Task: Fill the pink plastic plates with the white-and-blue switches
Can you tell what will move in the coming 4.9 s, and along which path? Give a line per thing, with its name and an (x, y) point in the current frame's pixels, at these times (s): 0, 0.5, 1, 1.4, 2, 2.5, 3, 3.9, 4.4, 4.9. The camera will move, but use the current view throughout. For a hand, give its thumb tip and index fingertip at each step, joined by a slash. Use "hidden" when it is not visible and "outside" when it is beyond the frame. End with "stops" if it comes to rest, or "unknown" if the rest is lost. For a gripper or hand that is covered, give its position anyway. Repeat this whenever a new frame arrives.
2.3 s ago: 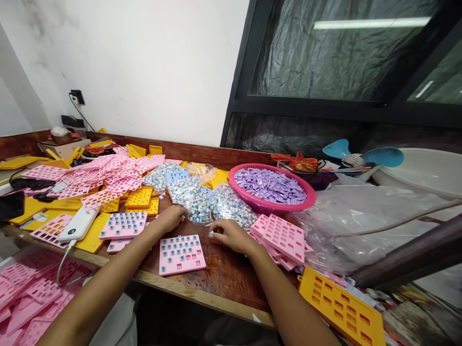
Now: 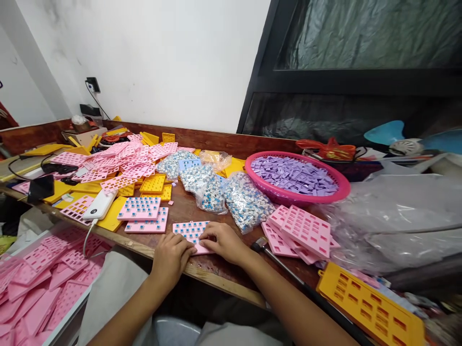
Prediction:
white-and-blue switch: hidden hidden hidden hidden (221, 220) (217, 220) (212, 229) (207, 229) hidden hidden
left hand: (195, 247)/(194, 249) (203, 201)/(196, 202) (205, 201)/(207, 198) (208, 206)/(211, 198) (196, 207)/(194, 207) (193, 216)/(199, 214) (197, 217)/(197, 219) (204, 227)/(209, 227) (209, 240)/(213, 242) (208, 238)/(213, 242)
right hand: (201, 241)/(199, 242) (220, 217)/(220, 202) (212, 213)/(221, 196) (216, 207)/(223, 196) (222, 212)/(222, 203) (218, 220)/(213, 218) (211, 233)/(210, 229) (211, 235)/(207, 236) (211, 234)/(209, 237) (214, 221)/(210, 220)

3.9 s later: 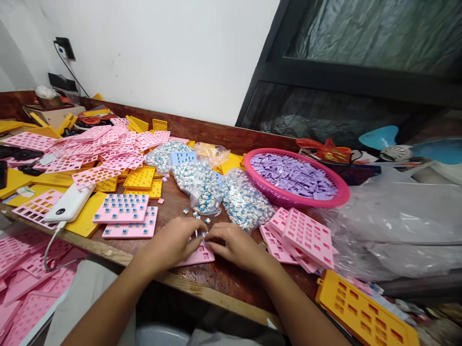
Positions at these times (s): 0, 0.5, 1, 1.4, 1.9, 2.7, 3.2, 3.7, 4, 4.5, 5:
pink plastic switch plate: (192, 250) (188, 239) (187, 241) (188, 241) (188, 242) (182, 237) (183, 237) (181, 238) (172, 225) (123, 206) (119, 203)
white-and-blue switch: (207, 220) (207, 220) (205, 220) (211, 224) (216, 228) hidden hidden hidden hidden hidden hidden
left hand: (201, 234)/(207, 235) (205, 248)/(209, 250) (204, 246)/(209, 251) (203, 248)/(204, 252) (204, 261)/(206, 248) (188, 245)/(194, 226) (195, 255)/(202, 233) (184, 262)/(185, 223) (168, 245)/(166, 207) (130, 217)/(126, 192) (178, 227)/(189, 216)
right hand: (208, 243)/(203, 244) (208, 242)/(205, 245) (211, 226)/(207, 224) (213, 224)/(210, 224) (215, 231)/(212, 228) (197, 251)/(203, 247) (197, 246)/(201, 246) (197, 248)/(201, 247) (208, 227)/(209, 226) (249, 195)/(249, 194) (301, 252)/(302, 233)

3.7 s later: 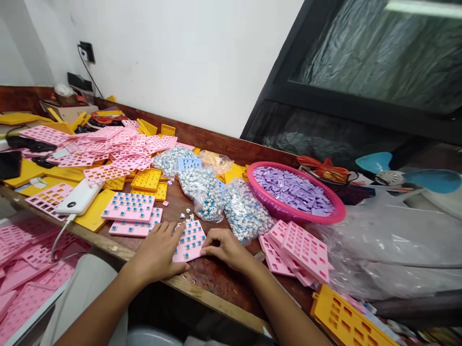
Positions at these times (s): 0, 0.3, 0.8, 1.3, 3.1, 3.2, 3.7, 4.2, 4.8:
pink plastic switch plate: (185, 240) (178, 226) (132, 204) (128, 200) stops
pink plastic switch plate: (305, 249) (305, 249) (305, 249) (302, 245) (203, 257) (202, 258) (197, 249) stops
left hand: (187, 263)/(189, 226) (173, 245)/(174, 209) (139, 215)/(136, 191) (182, 229)/(192, 219) (190, 249)/(200, 241) (189, 250)/(200, 239) (185, 239)/(188, 240) (177, 235)/(183, 234) (179, 228)/(186, 227)
right hand: (200, 251)/(203, 250) (212, 231)/(212, 231) (253, 204)/(252, 203) (298, 263)/(300, 244) (157, 223)/(152, 201) (148, 225)/(146, 202) (184, 204)/(180, 197) (190, 216)/(185, 213) (186, 230)/(183, 226)

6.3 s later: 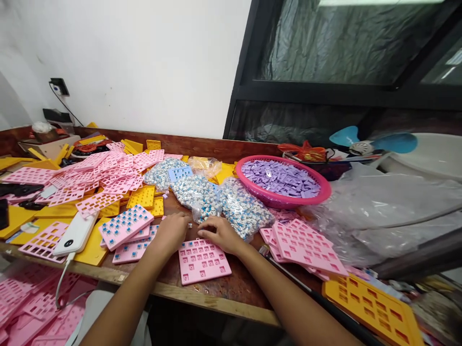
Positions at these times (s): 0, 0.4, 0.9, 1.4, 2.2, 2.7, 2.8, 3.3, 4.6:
white-and-blue switch: hidden hidden (190, 219) (188, 219) (199, 242) hidden hidden hidden hidden
left hand: (188, 224)/(192, 226) (192, 227)/(192, 227) (183, 250)/(189, 253) (182, 249)/(188, 250) (180, 250)/(190, 252) (185, 251)/(191, 245) (189, 255)/(194, 240) (202, 271)/(198, 242) (197, 204)/(196, 203)
right hand: (201, 232)/(199, 230) (194, 246)/(196, 243) (195, 242)/(194, 243) (189, 224)/(188, 219) (201, 243)/(197, 241) (204, 243)/(200, 242) (203, 244)/(199, 244) (204, 243)/(197, 241) (220, 217)/(217, 208)

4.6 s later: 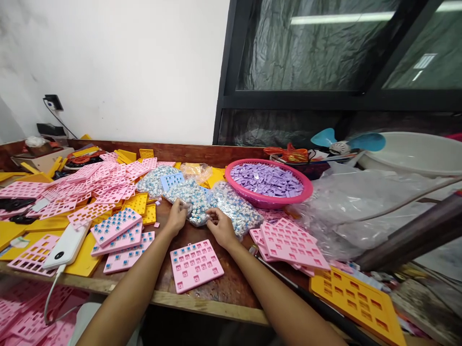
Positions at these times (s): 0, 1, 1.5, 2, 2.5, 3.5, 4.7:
left hand: (187, 209)/(186, 208) (189, 217)/(184, 216) (173, 232)/(172, 226) (172, 231)/(177, 228) (171, 238)/(177, 235) (180, 261)/(190, 256) (184, 256)/(189, 254)
right hand: (209, 221)/(206, 212) (202, 222)/(203, 211) (222, 244)/(217, 239) (208, 234)/(202, 234) (197, 246)/(199, 241) (197, 248)/(196, 244) (198, 245)/(195, 247)

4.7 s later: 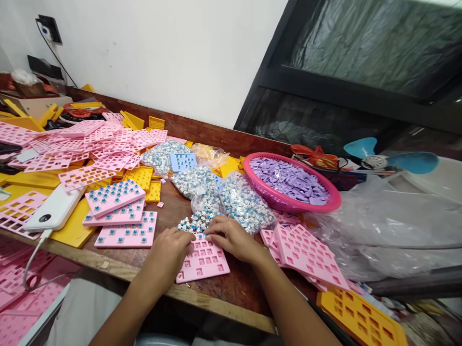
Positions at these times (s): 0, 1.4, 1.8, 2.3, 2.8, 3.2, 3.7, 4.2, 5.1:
pink plastic switch plate: (201, 257) (201, 259) (202, 262) (203, 260) (201, 257) (203, 266) stops
left hand: (190, 245)/(195, 243) (186, 244)/(190, 243) (187, 247)/(194, 247) (188, 248)/(191, 252) (179, 235)/(186, 234) (179, 234)/(185, 234) (178, 235)/(182, 236) (186, 251)/(192, 260) (186, 254)/(196, 252)
right hand: (207, 236)/(203, 237) (213, 228)/(208, 226) (216, 235)/(212, 232) (218, 239)/(214, 240) (216, 239)/(212, 241) (219, 236)/(211, 231) (209, 243)/(208, 241) (195, 251)/(198, 248) (206, 231)/(204, 229)

